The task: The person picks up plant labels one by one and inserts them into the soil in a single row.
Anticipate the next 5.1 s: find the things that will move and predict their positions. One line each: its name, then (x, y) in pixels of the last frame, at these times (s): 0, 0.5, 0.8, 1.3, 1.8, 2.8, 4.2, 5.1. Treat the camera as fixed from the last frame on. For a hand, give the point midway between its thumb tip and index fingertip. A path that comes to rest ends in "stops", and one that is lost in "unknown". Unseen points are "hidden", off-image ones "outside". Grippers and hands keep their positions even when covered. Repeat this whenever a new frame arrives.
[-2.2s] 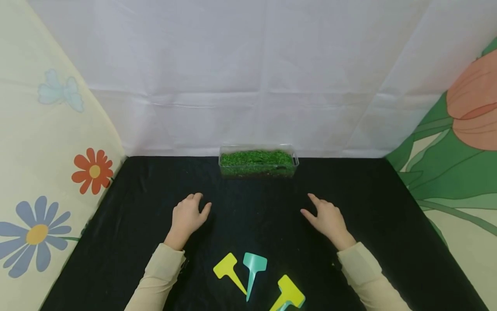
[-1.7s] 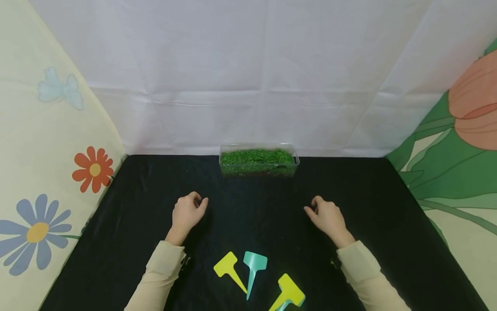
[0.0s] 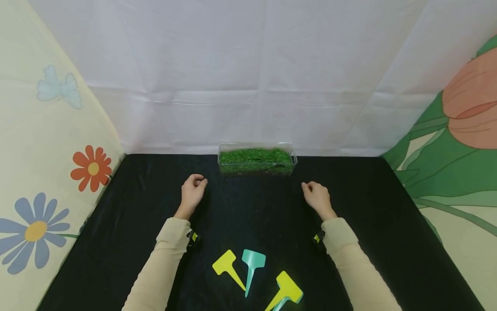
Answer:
left hand: (215, 179) (219, 175) (219, 172) (222, 169) (222, 167) (225, 161) (230, 159) (229, 156)
right hand: (315, 187) (313, 181) (312, 178) (311, 171) (311, 165) (306, 160) (304, 158) (302, 155)

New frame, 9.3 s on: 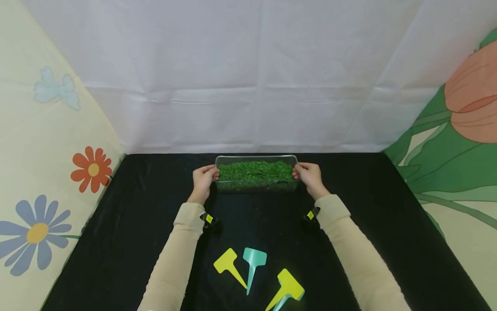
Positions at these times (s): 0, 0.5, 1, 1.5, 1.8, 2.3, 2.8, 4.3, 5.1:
clear rectangular planter with green grass: (256, 175) (258, 177) (257, 177) (257, 177) (258, 178) (258, 178) (257, 178) (258, 186) (258, 191)
left hand: (227, 167) (227, 170) (227, 171) (227, 170) (226, 171) (226, 172) (225, 172) (223, 179) (223, 185)
right hand: (307, 164) (308, 167) (309, 167) (309, 167) (309, 166) (309, 166) (310, 166) (311, 173) (313, 179)

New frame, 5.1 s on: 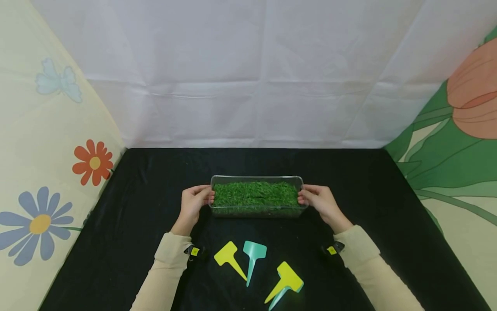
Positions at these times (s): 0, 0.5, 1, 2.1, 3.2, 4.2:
left hand: (222, 188) (222, 188) (222, 189) (221, 193) (216, 200) (219, 212)
right hand: (313, 188) (313, 188) (312, 188) (313, 192) (318, 198) (313, 223)

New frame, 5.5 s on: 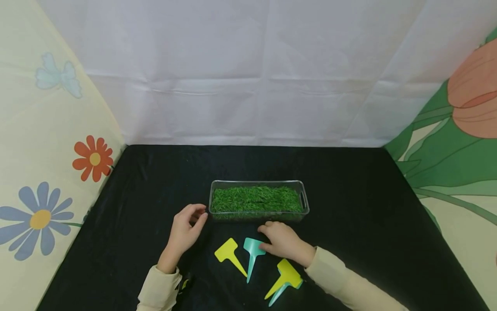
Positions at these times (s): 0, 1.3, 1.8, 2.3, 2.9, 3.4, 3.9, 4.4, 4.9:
teal T-shaped plant label: (254, 252) (254, 251) (257, 235) (259, 228) (258, 223) (257, 219) (256, 215) (255, 211) (254, 209)
left hand: (216, 212) (216, 212) (217, 212) (219, 212) (240, 211) (260, 216) (266, 216) (264, 213) (263, 211)
right hand: (269, 240) (274, 250) (280, 244) (282, 238) (281, 233) (278, 228) (276, 222) (274, 217) (271, 209)

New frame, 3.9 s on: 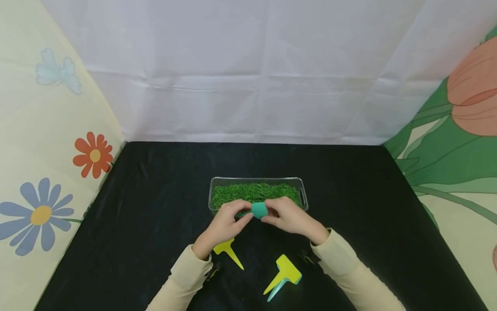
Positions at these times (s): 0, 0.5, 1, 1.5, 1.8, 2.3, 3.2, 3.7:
left hand: (265, 213) (263, 210) (262, 208) (262, 202) (264, 198) stops
right hand: (275, 219) (273, 214) (270, 206) (272, 206) (272, 204) (271, 201) (275, 196) unknown

